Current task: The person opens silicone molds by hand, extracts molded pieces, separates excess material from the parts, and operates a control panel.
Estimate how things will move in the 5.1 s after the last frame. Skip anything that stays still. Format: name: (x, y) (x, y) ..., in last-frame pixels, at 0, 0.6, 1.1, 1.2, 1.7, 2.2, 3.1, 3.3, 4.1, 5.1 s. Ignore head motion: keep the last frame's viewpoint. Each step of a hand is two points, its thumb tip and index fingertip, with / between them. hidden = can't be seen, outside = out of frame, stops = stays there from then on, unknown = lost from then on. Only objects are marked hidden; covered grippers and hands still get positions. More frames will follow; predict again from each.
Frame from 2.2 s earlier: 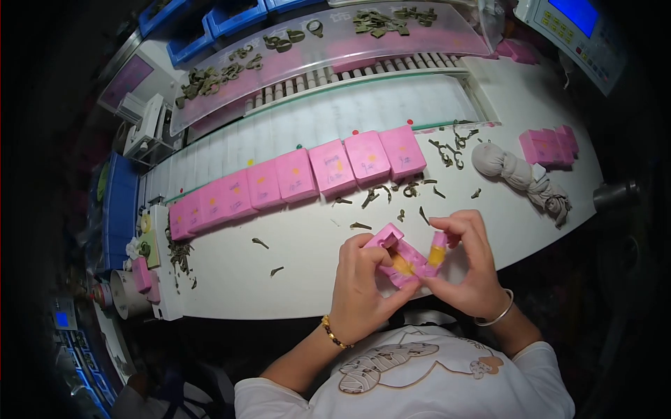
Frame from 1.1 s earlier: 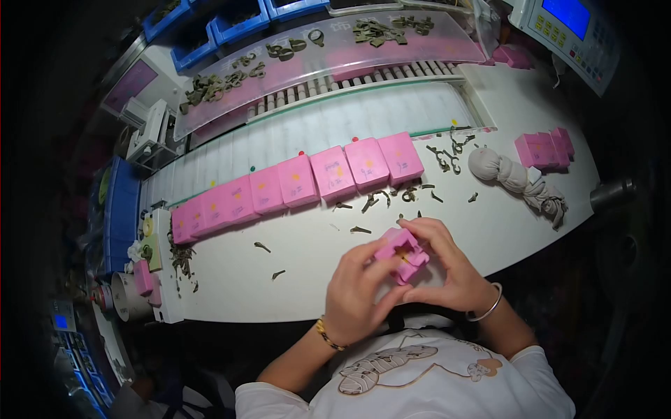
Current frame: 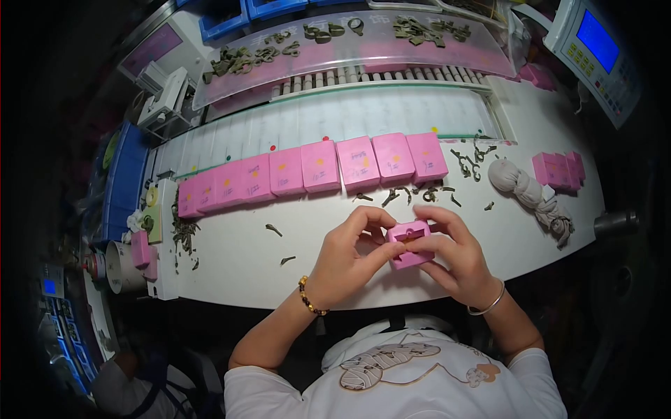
pink silicone mold: (410, 244) (409, 237) (387, 213) (332, 163) (238, 116) (197, 136) stops
pink silicone mold: (427, 157) (427, 157) (427, 157) (427, 157) (428, 159) (424, 231) (408, 249) (407, 249) (412, 237) (408, 248)
pink and yellow core socket half: hidden hidden hidden hidden hidden hidden hidden hidden (409, 252) (435, 231)
dark green molded ring: hidden hidden hidden hidden hidden hidden (410, 250) (411, 250) (415, 243) (437, 220)
left hand: (397, 248)/(391, 224) (404, 250)/(395, 218) (395, 228)/(377, 202) (351, 179)/(327, 160) (250, 121)/(229, 116) (415, 256)/(420, 210) (387, 249)/(399, 237) (396, 259)/(404, 243) (419, 286)/(412, 228) (414, 293)/(410, 220)
right hand: (417, 265)/(412, 246) (413, 252)/(418, 217) (407, 213)/(413, 182) (415, 195)/(415, 159) (436, 182)/(429, 134) (444, 252)/(441, 234) (418, 284)/(414, 278) (417, 295)/(415, 290) (406, 252)/(419, 208) (523, 204)/(509, 172)

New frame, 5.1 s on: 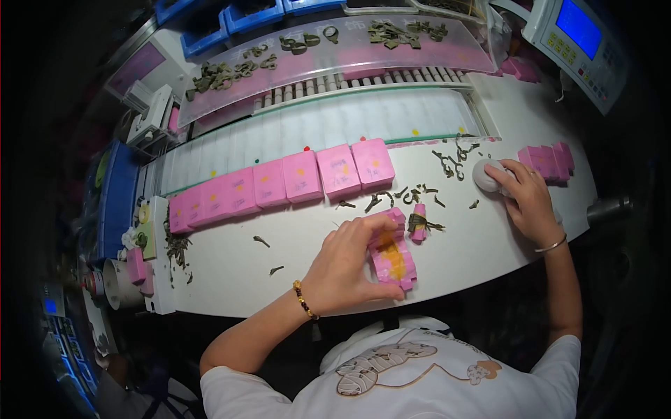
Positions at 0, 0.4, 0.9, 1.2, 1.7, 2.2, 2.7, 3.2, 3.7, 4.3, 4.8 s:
pink silicone mold: (391, 251) (390, 247) (397, 259) (406, 271) (404, 276) stops
knotted white cloth pouch: (508, 189) (436, 244) (495, 201) (511, 199) stops
pink and yellow core socket half: (417, 234) (417, 234) (417, 234) (418, 234) (420, 217) (399, 205) (418, 245) (388, 198) (376, 204) (363, 211) (381, 197)
pink and yellow core plug half: (419, 212) (419, 212) (419, 212) (430, 212) (449, 212) (440, 206) (447, 236) (444, 221) (440, 206) (436, 212) (437, 197)
dark green molded ring: (418, 223) (418, 223) (418, 223) (417, 221) (433, 214) (414, 203) (432, 238) (471, 198) (404, 194) (398, 196) outside
left hand: (401, 296)/(391, 224) (398, 290)/(392, 222) (404, 293)/(398, 248) (412, 313)/(417, 302) (423, 230)/(429, 199) (403, 211)/(405, 191) (420, 256)/(417, 239) (379, 196)/(385, 197) (401, 213)/(396, 211) (397, 211)/(392, 205) (259, 4)/(256, 9)
right hand: (509, 200)/(492, 168) (420, 273)/(391, 262) (490, 222)/(476, 191) (430, 233)/(416, 204) (434, 227)/(438, 200) (435, 211)/(424, 192) (431, 240)/(427, 233) (484, 194)/(458, 196) (410, 200)/(400, 175) (414, 206)/(398, 178) (435, 204)/(425, 182)

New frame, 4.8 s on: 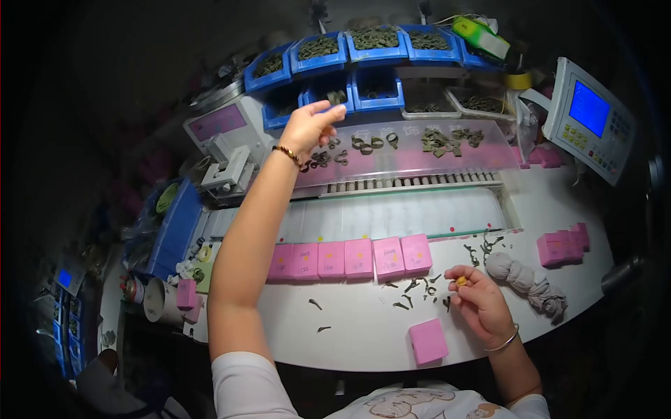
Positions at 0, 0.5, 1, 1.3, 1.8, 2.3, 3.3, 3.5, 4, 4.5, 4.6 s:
pink silicone mold: (428, 341) (428, 341) (428, 341) (428, 341) (428, 341) (428, 341) (428, 341) (428, 341) (432, 339) (428, 325) (426, 318)
pink and yellow core socket half: (421, 280) (436, 270) (442, 295) (443, 296) (449, 301) (439, 299) (513, 278) (512, 267) (496, 289) (441, 343) (439, 340)
pink and yellow core plug half: (461, 282) (468, 286) (462, 298) (460, 299) (459, 302) (452, 293) (518, 266) (517, 254) (499, 275) (441, 331) (440, 328)
left hand: (343, 110)/(337, 110) (438, 280)/(439, 263) (440, 308)/(444, 286) (441, 308)/(448, 287) (447, 310)/(454, 291) (445, 306)/(447, 285) (438, 294)/(441, 276) (436, 294)/(441, 276) (427, 363)/(439, 334) (424, 347)/(418, 325) (422, 337)/(419, 323)
right hand: (460, 287)/(454, 270) (466, 293)/(469, 278) (463, 304)/(470, 290) (461, 306)/(465, 295) (464, 295)/(461, 300) (449, 303)/(457, 283) (511, 286)/(520, 268) (509, 276)/(520, 260) (490, 300)/(501, 264) (438, 352)/(445, 317) (436, 351)/(442, 315)

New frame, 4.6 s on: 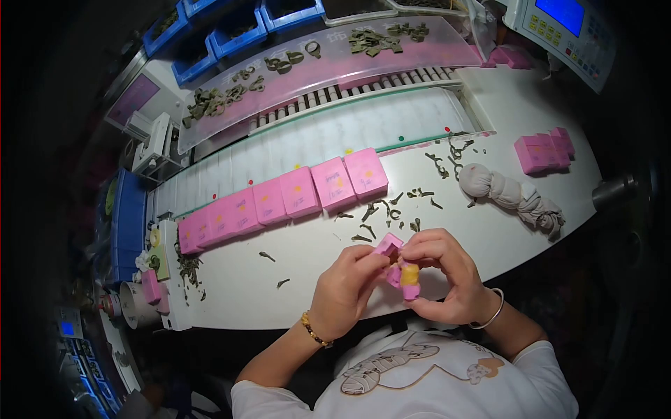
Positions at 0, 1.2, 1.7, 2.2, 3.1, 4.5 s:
pink silicone mold: (389, 257) (406, 268) (385, 258) (326, 241) (173, 186) (173, 186)
pink silicone mold: (366, 172) (366, 172) (366, 172) (366, 172) (386, 195) (401, 268)
left hand: (390, 279)/(382, 262) (418, 299)/(416, 286) (381, 276)/(365, 257) (373, 245)/(345, 221) (361, 216)/(340, 171) (405, 298)/(406, 255)
right hand: (411, 295)/(408, 252) (403, 287)/(420, 253) (403, 270)/(396, 234) (378, 235)/(383, 198) (403, 216)/(393, 177) (422, 312)/(418, 309)

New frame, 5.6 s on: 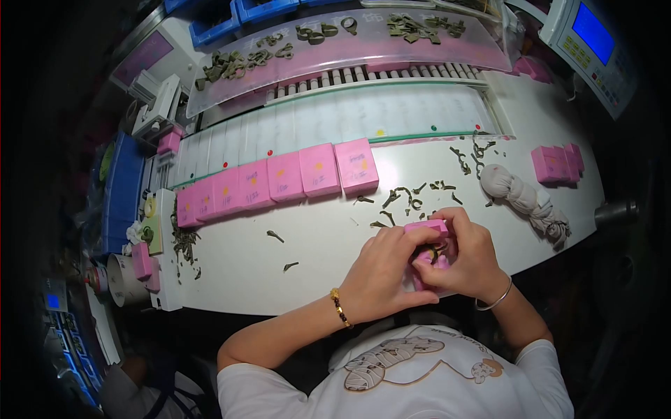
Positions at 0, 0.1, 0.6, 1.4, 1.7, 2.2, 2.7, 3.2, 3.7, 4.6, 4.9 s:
pink silicone mold: (429, 249) (430, 250) (426, 241) (433, 257) (430, 256) (425, 245) (421, 242) (435, 265) (433, 273) stops
knotted white cloth pouch: (523, 200) (523, 200) (523, 200) (523, 200) (523, 200) (517, 202) (471, 238) (521, 200) (529, 198) stops
pink and yellow core socket half: (425, 260) (425, 259) (445, 236) (472, 202) (442, 184) (445, 188) (445, 188) (445, 188) (437, 197) (441, 239) (433, 255)
pink and yellow core plug half: hidden hidden hidden hidden hidden (460, 181) (460, 181) (460, 181) (466, 199) (478, 241) (506, 263)
dark green molded ring: (431, 252) (433, 253) (432, 251) (477, 197) (448, 180) (452, 185) (452, 185) (452, 185) (449, 193) (455, 240) (487, 272)
left hand: (431, 296)/(434, 233) (431, 296)/(434, 234) (433, 294)/(437, 237) (435, 297)/(439, 239) (430, 293)/(434, 236) (428, 288)/(428, 216) (427, 282)/(430, 221) (432, 304)/(434, 297) (430, 207)/(426, 184) (441, 252)/(441, 231) (428, 263)/(428, 248)
right hand: (420, 260)/(436, 219) (421, 260)/(438, 219) (415, 257)/(435, 213) (455, 212)/(469, 191) (436, 203)/(440, 167) (518, 207)/(502, 182) (457, 268)/(439, 251) (500, 210)/(494, 176) (466, 198)/(466, 185) (452, 249)/(459, 234) (487, 275)/(489, 259)

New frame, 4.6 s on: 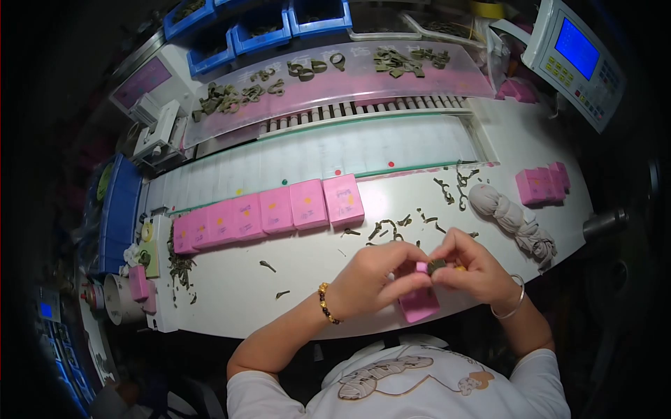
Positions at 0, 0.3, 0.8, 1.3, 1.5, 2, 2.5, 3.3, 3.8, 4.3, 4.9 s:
pink and yellow core socket half: (423, 268) (415, 283) (377, 250) hidden hidden hidden (389, 168) (414, 270) (419, 272) (412, 269) (415, 278)
pink and yellow core plug half: (458, 268) (486, 287) hidden hidden hidden hidden (453, 235) (440, 262) (435, 270) (438, 267) (434, 278)
dark green molded ring: (437, 268) (468, 296) (422, 234) (422, 228) (427, 228) (384, 194) hidden hidden hidden hidden hidden
left hand: (422, 280)/(422, 260) (410, 291)/(410, 276) (414, 261)/(408, 228) (407, 249)/(402, 244) (409, 255)/(411, 239) (371, 187)/(370, 194) (396, 172)/(393, 143) (414, 283)/(410, 260) (418, 284)/(414, 262) (411, 272)/(408, 254) (420, 281)/(415, 265)
right hand: (432, 277)/(440, 262) (467, 299)/(469, 284) (417, 249)/(429, 225) (421, 236)/(414, 217) (424, 235)/(415, 216) (433, 236)/(428, 211) (458, 230)/(448, 217) (442, 270)/(434, 246) (436, 282)/(435, 261) (439, 276)/(441, 253) (435, 287)/(439, 275)

